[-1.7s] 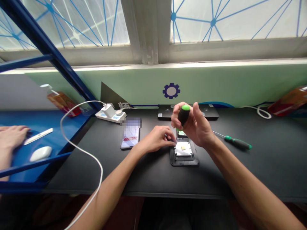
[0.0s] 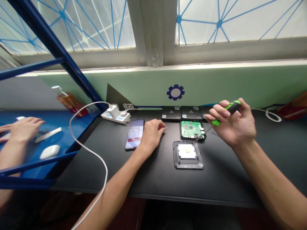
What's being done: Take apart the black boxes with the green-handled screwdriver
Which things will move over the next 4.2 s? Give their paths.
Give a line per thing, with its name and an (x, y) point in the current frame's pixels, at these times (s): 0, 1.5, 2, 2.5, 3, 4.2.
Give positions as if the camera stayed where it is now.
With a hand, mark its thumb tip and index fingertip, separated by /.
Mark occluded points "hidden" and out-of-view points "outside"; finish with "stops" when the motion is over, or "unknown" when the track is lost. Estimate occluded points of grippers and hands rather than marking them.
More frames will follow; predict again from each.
lime-green and black screwdriver: (221, 118) (221, 119) (222, 119) (198, 124) (195, 127) (193, 128)
left hand: (166, 129)/(166, 129) (161, 130)/(164, 130) (163, 123)/(163, 126) (183, 162)/(182, 150) (183, 166)/(181, 155) (183, 165)/(181, 155)
right hand: (239, 96)/(232, 108) (238, 98)/(231, 108) (239, 97)/(232, 109) (209, 104)/(197, 127) (202, 110)/(191, 131) (200, 115)/(190, 127)

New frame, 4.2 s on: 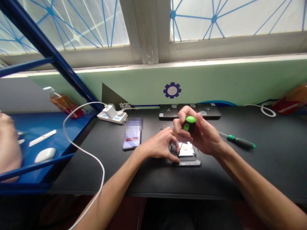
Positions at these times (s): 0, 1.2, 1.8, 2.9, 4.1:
right hand: (195, 113)/(185, 125) (196, 122)/(185, 128) (190, 117)/(183, 130) (198, 115)/(183, 127) (197, 117)/(181, 125)

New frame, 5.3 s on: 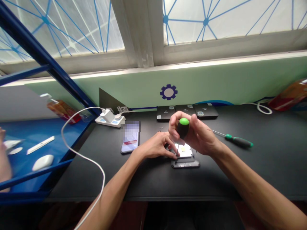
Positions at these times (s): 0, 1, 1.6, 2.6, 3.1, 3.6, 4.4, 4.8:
lime-green and black screwdriver: (182, 130) (187, 129) (208, 116) (208, 118) (207, 118) (208, 118) (266, 113) (259, 130)
tiny black screw: (177, 157) (178, 157) (169, 136) (158, 131) (157, 132) (158, 131) hidden hidden
left hand: (180, 160)/(180, 155) (180, 160)/(179, 155) (169, 138)/(170, 138) (155, 131)/(160, 131) (155, 131)/(158, 132) (156, 130)/(158, 130) (166, 122)/(166, 119) (185, 154)/(185, 139)
right hand: (189, 116)/(174, 127) (194, 112)/(182, 127) (230, 84)/(220, 101) (227, 86)/(218, 104) (225, 88)/(218, 105) (228, 88)/(220, 104) (279, 112)/(265, 107) (258, 134)/(255, 129)

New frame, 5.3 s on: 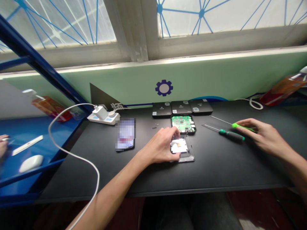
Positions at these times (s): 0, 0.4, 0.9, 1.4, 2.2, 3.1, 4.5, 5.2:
metal plate with yellow pad: (179, 146) (180, 145) (180, 136) (177, 124) (177, 126) (190, 112) (210, 105) (207, 110)
black plastic box lid: (181, 151) (181, 151) (181, 151) (181, 151) (181, 151) (180, 149) (188, 144) (183, 149)
left hand: (179, 154)/(179, 141) (180, 153)/(179, 141) (179, 145)/(172, 138) (175, 127)/(172, 116) (181, 136)/(174, 120) (171, 140)/(170, 137) (176, 134)/(177, 135) (176, 138)/(175, 139)
right hand: (238, 129)/(236, 126) (234, 130)/(233, 127) (195, 131)/(187, 126) (183, 122)/(179, 119) (181, 134)/(178, 118) (189, 123)/(192, 110) (217, 103)/(202, 104) (213, 108)/(200, 107)

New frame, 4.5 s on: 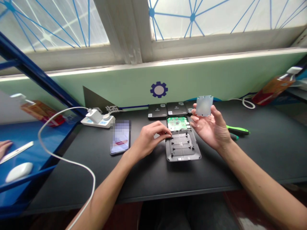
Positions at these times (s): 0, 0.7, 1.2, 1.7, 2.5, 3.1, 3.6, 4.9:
metal plate with yellow pad: (204, 106) (201, 111) (185, 126) (176, 131) (174, 129) (176, 132) (176, 132) (186, 117)
black plastic box lid: (183, 146) (179, 151) stops
left hand: (171, 137)/(172, 137) (171, 141)/(171, 141) (170, 142)/(169, 143) (175, 145)/(172, 123) (174, 141)/(170, 122) (176, 144)/(172, 125) (176, 143)/(170, 125) (168, 143)/(168, 143)
right hand: (210, 105)/(196, 105) (206, 110)/(194, 109) (181, 134)/(181, 121) (175, 138)/(175, 122) (176, 139)/(176, 120) (175, 141)/(175, 125) (176, 139)/(176, 119) (184, 125)/(185, 114)

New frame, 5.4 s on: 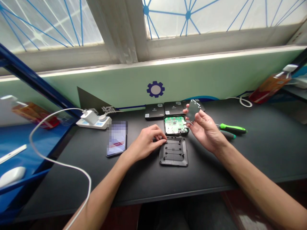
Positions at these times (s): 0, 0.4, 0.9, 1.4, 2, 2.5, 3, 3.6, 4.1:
metal plate with yellow pad: (193, 111) (196, 112) (173, 147) stops
left hand: (167, 141)/(167, 142) (166, 140)/(165, 142) (164, 142)/(164, 143) (164, 142)/(166, 143) (166, 142)/(165, 143) (147, 121)/(147, 121) (149, 131)/(149, 129) (149, 129)/(151, 130) (155, 133)/(157, 135)
right hand: (193, 115)/(187, 107) (197, 116)/(188, 109) (173, 156)/(171, 143) (173, 157)/(172, 144) (172, 157)/(172, 144) (179, 129)/(178, 129) (181, 127)/(180, 128) (194, 119)/(192, 121) (233, 126)/(230, 126)

